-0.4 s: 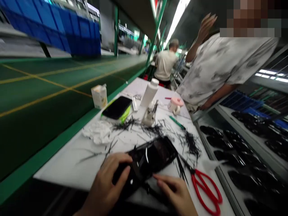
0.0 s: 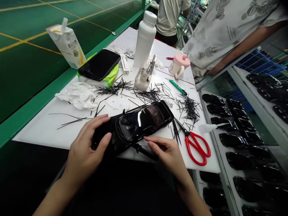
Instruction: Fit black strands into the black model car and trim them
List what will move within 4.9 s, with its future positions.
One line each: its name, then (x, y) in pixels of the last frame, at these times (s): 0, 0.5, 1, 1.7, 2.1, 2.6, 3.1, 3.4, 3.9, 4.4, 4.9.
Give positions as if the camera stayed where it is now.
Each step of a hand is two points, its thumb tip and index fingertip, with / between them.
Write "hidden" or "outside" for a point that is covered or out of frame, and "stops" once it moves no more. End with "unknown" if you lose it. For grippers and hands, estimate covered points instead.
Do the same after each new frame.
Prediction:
black model car: (133, 127) (134, 128) (132, 128) (134, 124) (137, 123) stops
thin black strand: hidden hidden hidden (157, 140) (158, 138) (165, 130) (159, 131) (160, 132) (159, 131) (158, 131) hidden
red-handled scissors: (192, 141) (192, 141) (192, 141) (192, 141) (192, 141) (190, 141) (184, 162) (178, 159) (178, 159) (177, 159) (200, 147)
left hand: (108, 133)/(108, 119) (109, 134)/(112, 124) (108, 134)/(112, 124) (154, 139)/(161, 136) (153, 135)/(155, 139) (153, 129)/(149, 134) (153, 128)/(148, 133) (154, 129)/(148, 134) (154, 130)/(148, 135) (153, 131)/(149, 136) (153, 130)/(146, 135)
right hand: (148, 144)/(142, 140) (146, 144)/(141, 141) (146, 143)/(141, 141) (163, 140)/(155, 143) (166, 140)/(156, 142) (195, 147)/(196, 139) (182, 168)/(185, 153) (177, 165)/(179, 150) (177, 165)/(178, 150) (176, 166)/(178, 150) (198, 155)/(200, 143)

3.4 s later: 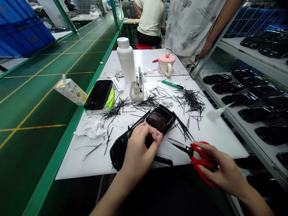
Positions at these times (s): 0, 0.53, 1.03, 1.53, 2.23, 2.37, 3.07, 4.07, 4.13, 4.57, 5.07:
red-handled scissors: (194, 155) (194, 155) (194, 156) (213, 137) (199, 142) stops
small white glue bottle: (215, 114) (215, 114) (215, 114) (215, 114) (219, 116) (212, 138) (176, 140) (176, 138) (176, 138) (177, 138) (238, 119)
left hand: (159, 136)/(154, 143) (159, 136)/(155, 144) (159, 137)/(155, 145) (158, 137)/(153, 144) (154, 137)/(152, 142) (154, 136)/(152, 142) (153, 135)/(149, 138) (152, 135)/(149, 138) (152, 135)/(149, 138) (152, 136)/(150, 139) (150, 135)/(147, 139)
right hand: (196, 162)/(193, 146) (196, 161)/(192, 146) (196, 163)/(192, 147) (215, 144)/(213, 131) (211, 120)/(213, 110) (199, 134)/(199, 129) (161, 136)/(162, 142) (160, 136)/(162, 142) (160, 135)/(162, 142) (162, 135)/(162, 142) (215, 113)/(213, 105)

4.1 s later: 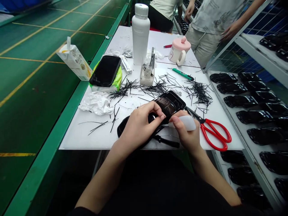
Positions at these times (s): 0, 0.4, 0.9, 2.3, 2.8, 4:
small white glue bottle: (185, 123) (186, 123) (253, 109) (223, 108) stops
black tweezers: (189, 116) (189, 116) (189, 116) (242, 113) (223, 122) (195, 125)
left hand: (164, 116)/(161, 118) (164, 117)/(161, 119) (162, 116)/(158, 119) (169, 121)/(171, 127) (170, 121)/(169, 127) (152, 113)/(150, 117)
right hand: (171, 118)/(170, 125) (172, 117)/(171, 125) (231, 101)/(230, 94) (213, 115)/(215, 110) (204, 122)/(204, 118) (182, 128)/(180, 126)

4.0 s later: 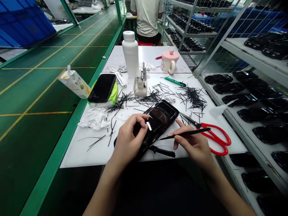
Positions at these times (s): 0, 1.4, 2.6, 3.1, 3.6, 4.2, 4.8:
black tweezers: (186, 133) (184, 131) (176, 130) (177, 131) (186, 127) (176, 129) (173, 130)
right hand: (175, 137)/(173, 136) (172, 134)/(172, 132) (166, 135)/(162, 135) (166, 136)/(163, 134) (172, 131)/(170, 130) (164, 134)/(163, 134) (162, 136)/(161, 136)

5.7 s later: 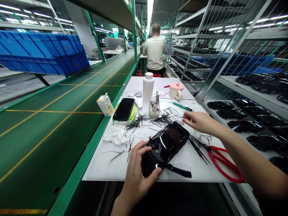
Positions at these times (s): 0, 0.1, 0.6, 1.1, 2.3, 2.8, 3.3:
thin metal needle tool: hidden hidden (158, 98) (204, 121) (188, 148) (184, 109) (158, 100)
left hand: (154, 163)/(149, 148) (155, 166)/(150, 148) (151, 167)/(149, 151) (146, 161)/(144, 147) (147, 157)/(145, 154) (155, 173)/(148, 146) (156, 178)/(148, 148)
right hand: (180, 121)/(182, 123) (167, 110)/(167, 109) (157, 93)/(161, 98) (209, 112)/(214, 120) (194, 143)/(196, 148) (184, 107)/(188, 113) (159, 111)/(157, 101)

